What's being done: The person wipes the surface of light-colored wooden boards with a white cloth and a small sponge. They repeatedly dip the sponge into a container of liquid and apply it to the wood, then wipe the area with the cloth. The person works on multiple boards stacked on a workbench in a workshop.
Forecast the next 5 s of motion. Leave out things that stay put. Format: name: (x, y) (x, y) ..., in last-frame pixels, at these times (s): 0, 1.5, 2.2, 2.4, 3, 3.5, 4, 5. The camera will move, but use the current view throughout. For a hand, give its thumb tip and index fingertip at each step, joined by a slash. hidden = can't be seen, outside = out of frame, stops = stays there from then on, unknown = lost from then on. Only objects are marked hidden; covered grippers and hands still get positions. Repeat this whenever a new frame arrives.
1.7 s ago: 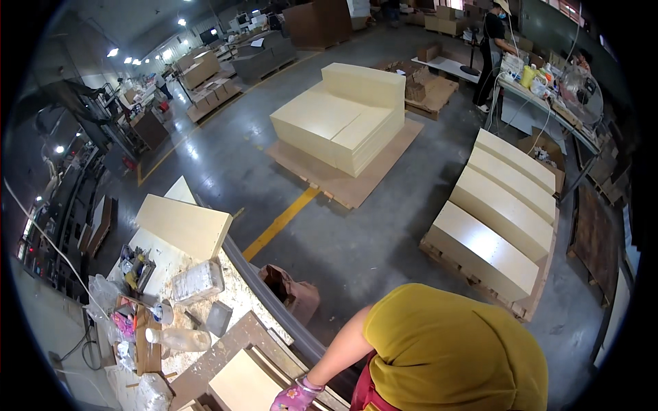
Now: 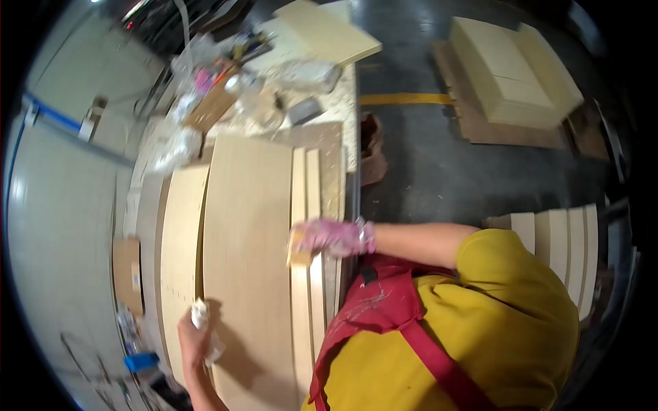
white cloth rag: (205, 327) (342, 173) (264, 219) (263, 219) (261, 219) (250, 175) (249, 190) (257, 269)
small yellow sponge: (299, 248) (289, 120) (253, 151) (249, 153) (277, 150) (294, 199) (297, 182) (320, 139)
light wooden board with drilled holes: (248, 277) (288, 259) stops
left hand: (213, 319)/(208, 313) (339, 189)/(331, 172) (273, 217)/(252, 210) (273, 217)/(252, 209) (271, 218)/(249, 211) (250, 178)/(238, 174) (241, 203)/(229, 194) (252, 282)/(235, 276)
right hand: (295, 246)/(291, 243) (285, 117)/(284, 119) (248, 155)/(248, 143) (246, 154)/(246, 146) (276, 154)/(271, 146) (294, 205)/(288, 202) (294, 186)/(291, 184) (320, 148)/(314, 145)

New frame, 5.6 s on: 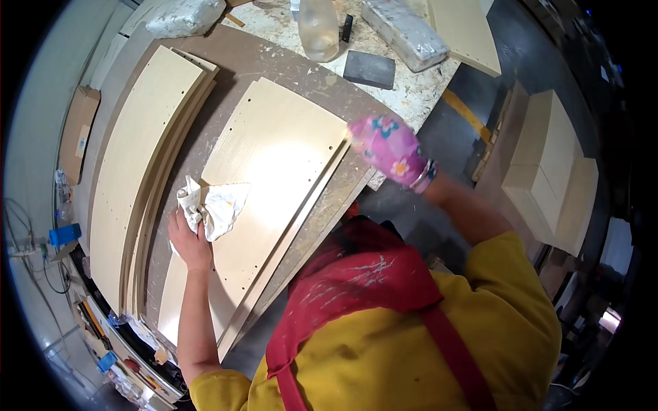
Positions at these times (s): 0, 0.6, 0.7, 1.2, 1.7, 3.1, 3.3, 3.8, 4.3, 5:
small yellow sponge: (352, 134) (363, 126) (366, 112) (352, 117) (357, 117) (358, 128) (342, 153) (326, 174) (314, 189) (356, 137)
right hand: (356, 148)/(347, 129) (363, 137)/(360, 118) (362, 119)/(365, 100) (348, 123)/(352, 103) (357, 128)/(357, 112) (352, 129)/(356, 111) (335, 159)/(337, 140) (323, 183)/(319, 169) (315, 192)/(315, 178) (348, 139)/(351, 127)

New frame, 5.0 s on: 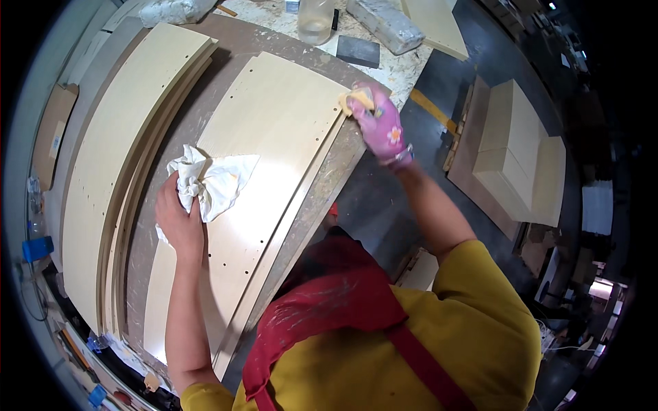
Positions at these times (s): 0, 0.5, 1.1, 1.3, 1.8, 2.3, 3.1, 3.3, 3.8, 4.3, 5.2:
white cloth rag: (209, 184) (209, 184) (168, 223) (160, 294) (169, 303) (168, 300) (170, 309) (167, 321) (149, 345) (152, 375) (152, 375)
small yellow sponge: (356, 102) (344, 105) (335, 131) (276, 244) (264, 256) (250, 297) (211, 382) (216, 390) (187, 367) (159, 363) (146, 383)
left hand: (193, 196)/(177, 173) (193, 198)/(177, 176) (155, 242)/(142, 217) (159, 313)/(148, 295) (174, 320)/(156, 307) (174, 315)/(156, 302) (177, 307)/(159, 297) (171, 318)/(156, 310) (152, 350)/(140, 346) (160, 394)/(156, 393) (144, 394)/(148, 393)
right hand: (349, 102)/(350, 94) (340, 108)/(346, 97) (323, 132)/(332, 119) (279, 257)/(264, 240) (266, 267)/(256, 254) (257, 305)/(247, 298) (225, 387)/(216, 383) (224, 395)/(214, 388) (183, 371)/(177, 356) (156, 368)/(155, 356) (147, 386)/(143, 376)

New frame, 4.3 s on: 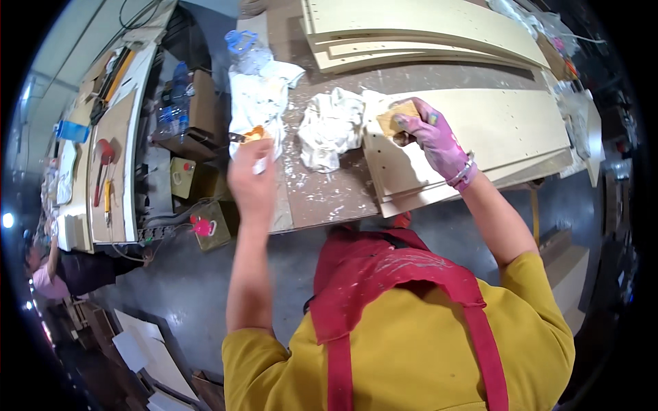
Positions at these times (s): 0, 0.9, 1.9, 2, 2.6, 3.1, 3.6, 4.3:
small yellow sponge: (397, 118) (252, 128) (266, 123) (262, 119) (273, 117) (267, 117) (269, 119) (273, 119)
left hand: (270, 152)/(267, 143) (212, 136)/(216, 143) (222, 139)/(221, 143) (227, 142)/(224, 147) (211, 155)/(214, 158) (231, 161)/(234, 163) (239, 157)/(241, 161) (221, 160)/(224, 164)
right hand: (397, 114)/(392, 112) (250, 131)/(261, 119) (260, 122)/(268, 115) (256, 118)/(264, 109) (275, 110)/(272, 111) (273, 112)/(268, 116) (276, 114)/(269, 120) (276, 113)/(273, 114)

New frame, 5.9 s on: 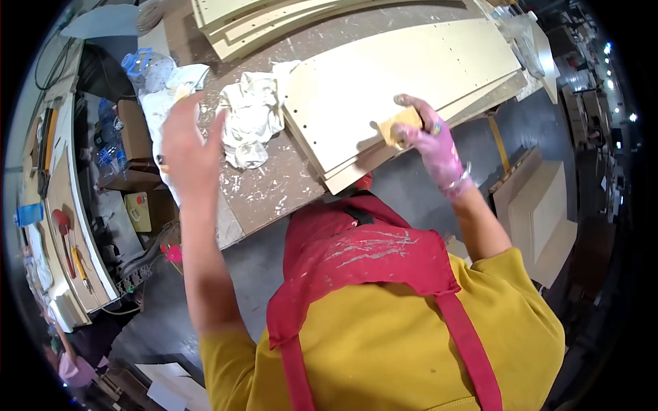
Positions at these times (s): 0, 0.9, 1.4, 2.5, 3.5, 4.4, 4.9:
white cloth rag: (252, 115) (334, 60) (331, 61) (333, 58) (337, 61) (381, 37) (384, 39)
small yellow sponge: (400, 126) (335, 180) (341, 172) (345, 168) (396, 139) (410, 143) (412, 134)
left hand: (224, 111)/(200, 95) (344, 78)/(337, 65) (338, 78)/(332, 65) (340, 77)/(334, 63) (338, 77)/(332, 63) (379, 50)/(368, 34) (376, 50)/(367, 34)
right hand: (395, 125)/(398, 101) (336, 196)/(330, 167) (345, 192)/(339, 160) (352, 181)/(344, 153) (395, 150)/(396, 123) (405, 153)/(411, 128) (408, 143)/(417, 121)

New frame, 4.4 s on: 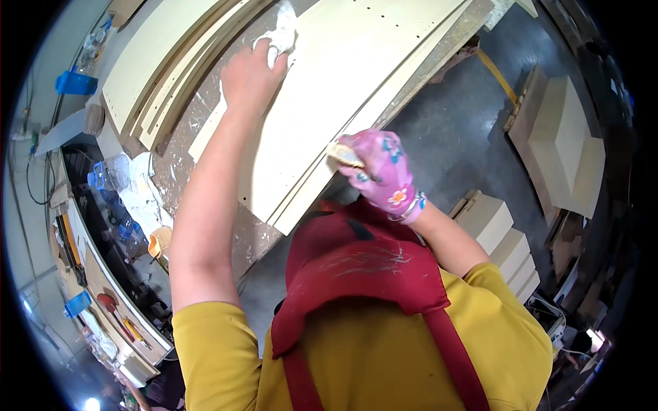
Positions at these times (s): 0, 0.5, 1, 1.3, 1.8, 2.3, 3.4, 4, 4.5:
white cloth rag: (276, 43) (279, 44) (279, 43) (279, 43) (279, 45) (276, 47) outside (346, 0) (344, 0)
small yellow sponge: (343, 155) (348, 140) (377, 104) (327, 163) (373, 104) (417, 52) (459, 7) (473, 1) outside
left hand: (282, 57)/(265, 45) (279, 59)/(264, 46) (278, 59)/(263, 46) (281, 58)/(267, 45) (277, 60)/(263, 47) (273, 64)/(260, 48) (347, 6)/outside (344, 10)/outside (342, 10)/outside
right hand: (342, 168)/(339, 138) (349, 151)/(346, 124) (374, 116)/(375, 90) (334, 177)/(322, 148) (371, 113)/(373, 88) (414, 57)/(415, 42) (458, 13)/(458, 1) (469, 1)/outside outside

